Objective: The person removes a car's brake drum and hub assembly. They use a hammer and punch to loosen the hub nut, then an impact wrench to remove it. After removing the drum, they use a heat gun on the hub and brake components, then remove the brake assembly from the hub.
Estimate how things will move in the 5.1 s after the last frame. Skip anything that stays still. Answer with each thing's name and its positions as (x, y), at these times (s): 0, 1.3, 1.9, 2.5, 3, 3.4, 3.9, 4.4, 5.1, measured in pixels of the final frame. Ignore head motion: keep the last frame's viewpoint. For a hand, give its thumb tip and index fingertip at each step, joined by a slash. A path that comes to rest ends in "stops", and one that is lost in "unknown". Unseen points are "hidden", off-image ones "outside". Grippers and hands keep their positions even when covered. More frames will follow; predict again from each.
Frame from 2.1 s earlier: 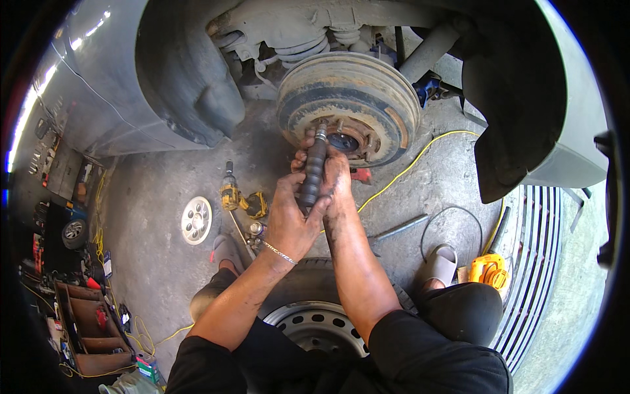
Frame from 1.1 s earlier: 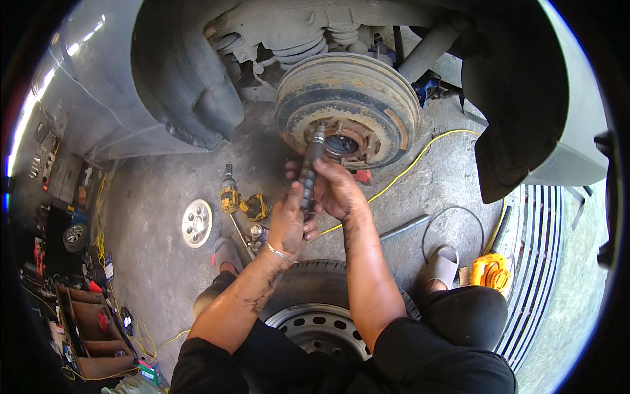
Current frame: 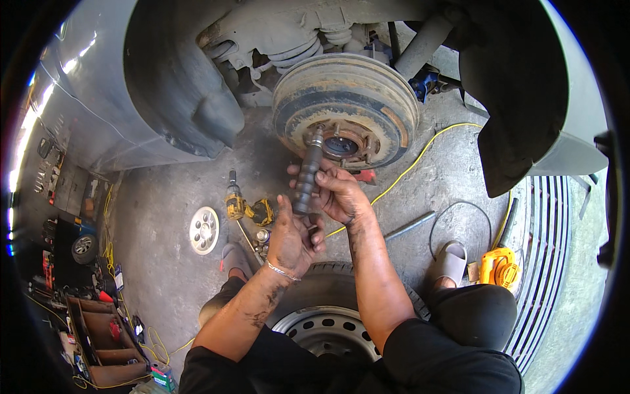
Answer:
black manual impact driver: (309, 172) (309, 176) (310, 174) (311, 175) (323, 172) (346, 186) (362, 245) (345, 240) (324, 256)
left hand: (284, 195)/(312, 205) (285, 199)/(312, 213) (283, 198)/(318, 217) (284, 197)/(311, 208) (311, 125)/(300, 129) (321, 134)/(308, 141) (299, 220)/(292, 224) (267, 214)/(259, 203) (299, 261)/(296, 240)
right hand: (317, 172)/(305, 157) (307, 166)/(297, 153) (319, 167)/(301, 150) (319, 163)/(303, 148) (302, 168)/(318, 143) (321, 188)/(324, 147) (361, 250)/(354, 231) (341, 240)/(339, 224) (309, 216)/(303, 197)

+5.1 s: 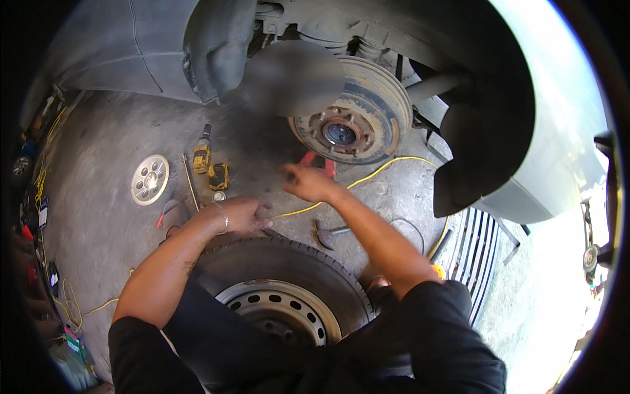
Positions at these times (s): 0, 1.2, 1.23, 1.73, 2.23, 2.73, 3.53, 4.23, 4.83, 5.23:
claw hammer: (341, 230) (343, 233) (342, 236) (352, 232) (351, 256) (355, 232) (391, 194) (399, 159) (405, 158) (380, 228)
left hand: (271, 226)/(267, 206) (256, 219)/(258, 200) (254, 219)/(255, 200) (246, 217)/(243, 196) (242, 216)/(241, 193) (247, 217)/(246, 194) (251, 217)/(250, 190) (254, 216)/(253, 190) (257, 217)/(255, 193) (258, 218)/(257, 194)
right hand: (285, 187)/(282, 169) (352, 243)/(346, 231) (350, 243)/(345, 230) (353, 240)/(354, 230) (357, 251)/(360, 239) (362, 231)/(367, 219) (393, 210)/(402, 201) (404, 170)/(412, 163) (402, 165)/(408, 163) (381, 236)/(390, 226)

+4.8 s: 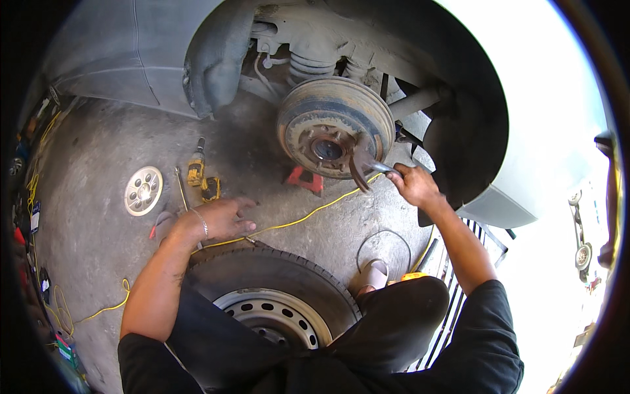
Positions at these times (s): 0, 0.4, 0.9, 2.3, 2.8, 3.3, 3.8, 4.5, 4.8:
claw hammer: (388, 170) (366, 238) (378, 204) (330, 238) stops
rusty brake drum: (336, 128) (336, 128) (336, 128) (342, 128) (332, 145) (342, 233) (367, 223) (369, 198) (372, 191)
left hand: (251, 227)/(249, 205) (252, 227)/(250, 205) (251, 229)/(246, 209) (298, 87)/(295, 95) (249, 141)/(269, 141) (269, 211)/(286, 206) (316, 189)/(327, 191) (324, 168)/(329, 170) (333, 161)/(323, 163)
right hand: (385, 178)/(391, 176) (368, 244)/(376, 235) (373, 215)/(379, 213) (378, 163)/(361, 159) (394, 169)/(381, 172) (399, 226)/(378, 226) (404, 239)/(395, 234) (403, 214)/(395, 219) (410, 210)/(410, 212)

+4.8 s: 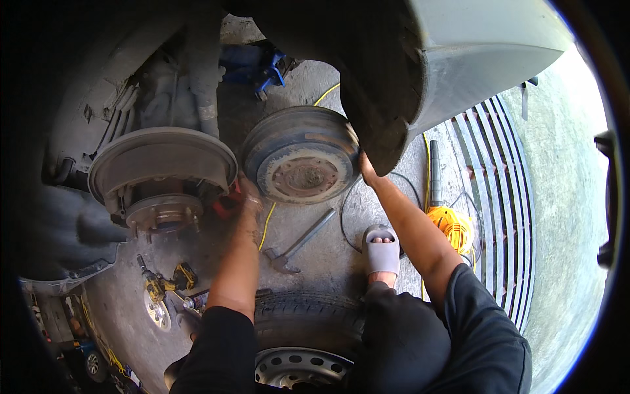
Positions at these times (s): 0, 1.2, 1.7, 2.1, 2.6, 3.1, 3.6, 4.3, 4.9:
rusty brake drum: (301, 156) (345, 164) stops
orange electric blower with black nozzle: (450, 229) (450, 229) (450, 229) (448, 224) (447, 219) (441, 227) (469, 209) hidden outside
left hand: (234, 165)/(236, 168) (290, 262)/(289, 251) (256, 357)/(250, 341) (250, 355)/(242, 337) (240, 363)/(229, 341) (245, 353)/(235, 335) (236, 355)/(225, 334) outside/(233, 357) (212, 369)/(254, 353)
right hand: (368, 136)/(374, 132) (375, 214)/(379, 207) (372, 210)/(374, 202) (468, 230)/(485, 221) (446, 225)/(461, 214) (411, 250)/(423, 233) (458, 213)/(463, 213) unknown

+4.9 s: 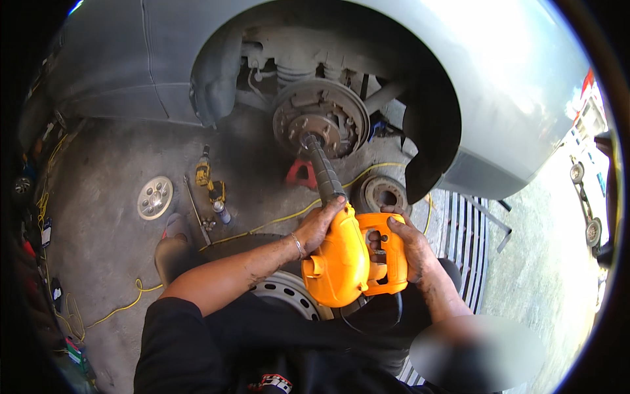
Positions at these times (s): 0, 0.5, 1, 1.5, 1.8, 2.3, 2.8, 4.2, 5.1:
orange electric blower with black nozzle: (350, 250) (349, 243) (351, 242) (352, 245) (348, 245) (353, 251) (353, 214) (364, 220) (411, 206)
left hand: (341, 196)/(348, 216) (351, 197)/(351, 218) (359, 193)/(358, 214) (360, 194)/(356, 214) (355, 194)/(353, 215) (357, 202)/(356, 222) (342, 154)/(352, 176) (349, 168)/(359, 179) (384, 147)/(396, 173)
right hand: (391, 217)/(384, 210) (396, 215)/(384, 217) (398, 216)/(390, 215) (380, 238)/(389, 218) (383, 231)/(386, 221) (380, 256)/(396, 227) (388, 238)/(407, 194) (392, 237)/(415, 200) (447, 198)/(449, 167)

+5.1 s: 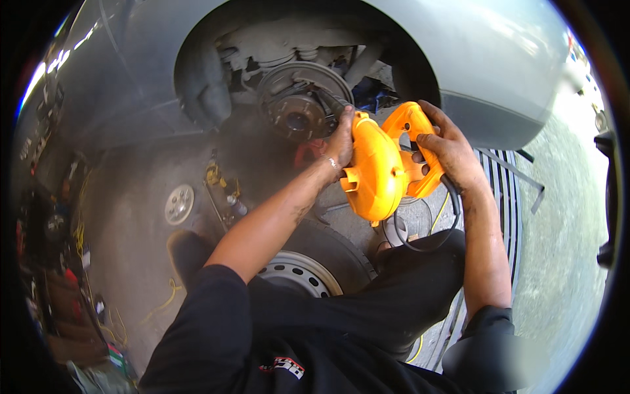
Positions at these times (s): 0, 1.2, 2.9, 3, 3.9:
orange electric blower with black nozzle: (385, 162) (321, 163) (340, 207) (340, 207) (342, 183)
left hand: (346, 108)/(372, 132) (307, 118)/(321, 138) (339, 170)/(342, 176) (336, 170)/(340, 176) (334, 141)/(345, 153)
right hand: (419, 144)/(421, 110) (345, 158)/(355, 117) (366, 192)/(374, 161) (363, 192)/(371, 161) (376, 177)/(386, 143)

